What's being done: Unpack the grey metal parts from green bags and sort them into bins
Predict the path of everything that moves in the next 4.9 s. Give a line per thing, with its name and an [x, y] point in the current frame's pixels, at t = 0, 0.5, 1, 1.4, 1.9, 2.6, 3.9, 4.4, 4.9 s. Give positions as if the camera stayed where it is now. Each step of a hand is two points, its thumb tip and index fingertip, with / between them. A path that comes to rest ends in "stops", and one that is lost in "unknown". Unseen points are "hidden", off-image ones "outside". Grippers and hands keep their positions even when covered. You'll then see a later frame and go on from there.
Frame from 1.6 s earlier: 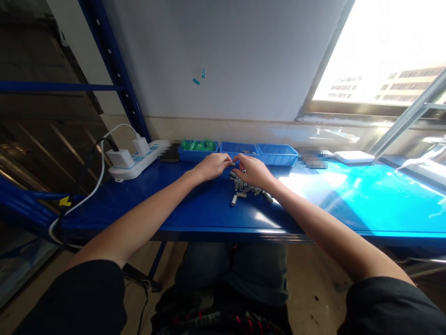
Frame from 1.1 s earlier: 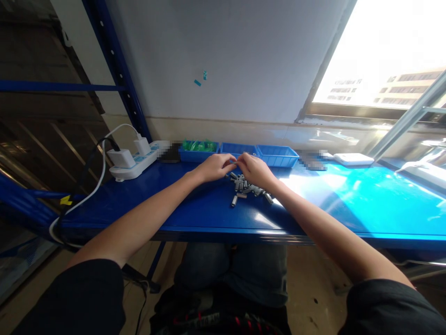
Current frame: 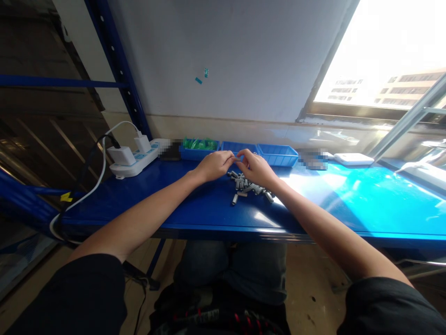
grey metal cylinder: [236, 158] [238, 158] [237, 156] [248, 152] hidden hidden hidden hidden hidden
grey metal cylinder: hidden hidden hidden [231, 172] [231, 167] [235, 162] stops
left hand: [235, 159]/[234, 164] [236, 162]/[237, 158] [234, 157]/[231, 164] [225, 173]/[229, 172] [230, 169]/[228, 169] [236, 167]/[237, 162] [235, 163]/[239, 159] [235, 163]/[237, 162] [237, 164]/[238, 164]
right hand: [237, 162]/[236, 158] [239, 158]/[241, 167] [239, 157]/[238, 155] [252, 153]/[255, 143] [235, 171]/[233, 166] [238, 163]/[237, 165] [240, 160]/[239, 167] [239, 161]/[238, 167] [240, 163]/[238, 163]

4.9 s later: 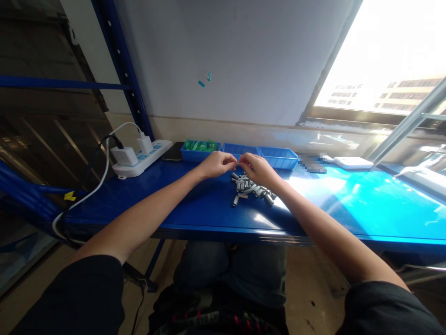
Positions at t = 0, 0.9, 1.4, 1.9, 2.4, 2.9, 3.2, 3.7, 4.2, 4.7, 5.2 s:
grey metal cylinder: [238, 163] [237, 162] [259, 146] hidden hidden hidden hidden hidden hidden hidden hidden
left hand: [238, 166]/[238, 166] [235, 160]/[235, 167] [233, 168]/[237, 169] [233, 163]/[234, 167] [233, 162]/[237, 162] [235, 161]/[237, 160] [237, 163]/[237, 164] [237, 162]/[238, 163] [238, 162]/[237, 162] [238, 163]/[238, 159] [234, 181]/[234, 176]
right hand: [241, 165]/[239, 165] [239, 165]/[237, 165] [260, 150]/[260, 151] [236, 168]/[236, 160] [239, 163]/[240, 168] [238, 165]/[239, 161] [241, 162]/[240, 164] [239, 165]/[239, 161] [240, 162]/[241, 163] [242, 160]/[242, 165] [253, 151]/[257, 146]

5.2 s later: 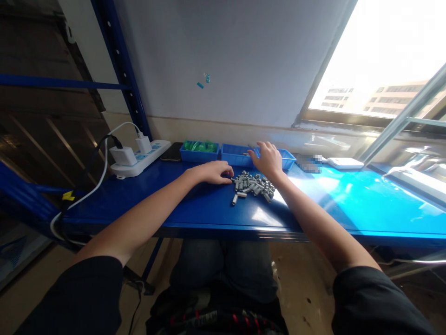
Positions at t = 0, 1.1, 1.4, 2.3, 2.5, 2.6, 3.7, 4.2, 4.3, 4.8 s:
grey metal cylinder: [232, 179] [234, 168] [235, 166] [235, 163] stops
left hand: [233, 181]/[233, 176] [233, 169]/[231, 171] [236, 170]/[235, 167] [234, 168]/[237, 163] [235, 169]/[236, 165] [236, 167]/[236, 164] [236, 159]/[234, 166] [236, 161]/[238, 163] [238, 166]/[239, 162] [239, 159]/[235, 169]
right hand: [251, 152]/[255, 147] [238, 171]/[234, 171] [239, 168]/[235, 170] [238, 167]/[236, 167] [239, 167]/[236, 167] [242, 166]/[235, 166] [238, 166]/[236, 160] [240, 161]/[240, 167] [241, 160]/[241, 167] [238, 165]/[236, 162]

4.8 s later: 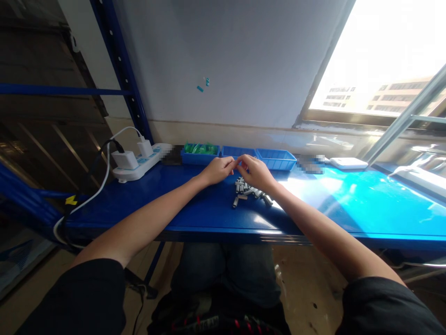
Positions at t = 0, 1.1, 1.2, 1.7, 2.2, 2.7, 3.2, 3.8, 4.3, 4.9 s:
grey metal cylinder: hidden hidden hidden hidden hidden [230, 168] [234, 162] [241, 159] hidden hidden
left hand: [239, 161]/[235, 171] [240, 179]/[238, 180] [237, 178]/[237, 179] [236, 176]/[236, 178] [236, 176]/[236, 178] [231, 169]/[232, 170] [239, 160]/[232, 171] [236, 166]/[234, 172] [228, 179]/[226, 178] [228, 169]/[225, 176]
right hand: [238, 167]/[236, 164] [275, 164]/[278, 161] [274, 161]/[277, 158] [250, 166]/[249, 165] [253, 165]/[252, 165] [249, 163]/[251, 162] [234, 168]/[236, 165] [242, 158]/[244, 162] [254, 158]/[255, 156] [233, 177]/[231, 171]

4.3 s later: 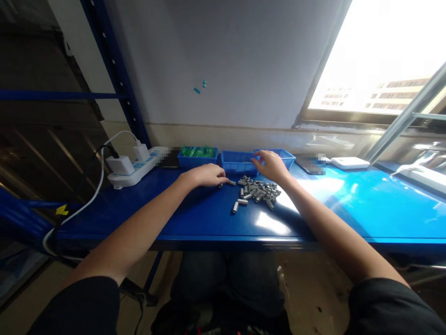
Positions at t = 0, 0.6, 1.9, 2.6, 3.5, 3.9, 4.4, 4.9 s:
grey metal cylinder: [231, 182] [228, 175] [232, 171] [232, 169] [233, 166] [235, 165] [234, 164] hidden
left hand: [227, 182]/[225, 181] [227, 172]/[224, 179] [232, 172]/[228, 181] [234, 172]/[232, 171] [235, 169]/[235, 165] [232, 165]/[231, 170] [234, 167]/[234, 165] [233, 183]/[234, 182]
right hand: [253, 161]/[254, 158] [232, 180]/[230, 174] [234, 173]/[231, 173] [234, 171]/[236, 176] [238, 165]/[239, 174] [235, 169]/[234, 166] [235, 166]/[236, 171] [255, 158]/[255, 156]

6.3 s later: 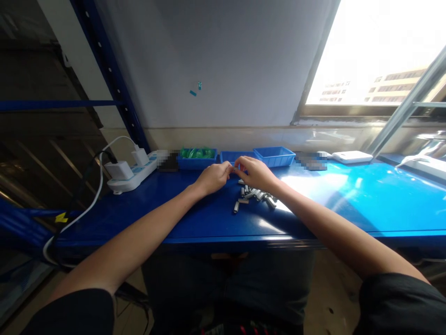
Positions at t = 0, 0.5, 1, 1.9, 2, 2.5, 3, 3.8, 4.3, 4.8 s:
grey metal cylinder: [231, 167] [233, 165] [241, 159] hidden hidden hidden hidden hidden hidden hidden
grey metal cylinder: hidden hidden [239, 181] [233, 169] [234, 169] [234, 169] [234, 168] [244, 161] hidden hidden
grey metal cylinder: hidden hidden hidden hidden hidden hidden hidden [237, 177] [235, 168] [237, 167]
left hand: [232, 167]/[230, 175] [232, 167]/[232, 168] [239, 179]/[240, 174] [232, 172]/[233, 171] [233, 174]/[234, 171] [232, 171]/[229, 175] [233, 170]/[233, 169] [236, 181]/[236, 178] [236, 173]/[234, 172] [238, 170]/[235, 169]
right hand: [235, 170]/[234, 167] [235, 167]/[235, 168] [243, 159]/[246, 161] [235, 174]/[236, 174] [236, 171]/[238, 174] [236, 173]/[235, 169] [236, 169]/[237, 171] [246, 160]/[246, 157] [238, 174]/[236, 169] [240, 169]/[239, 173]

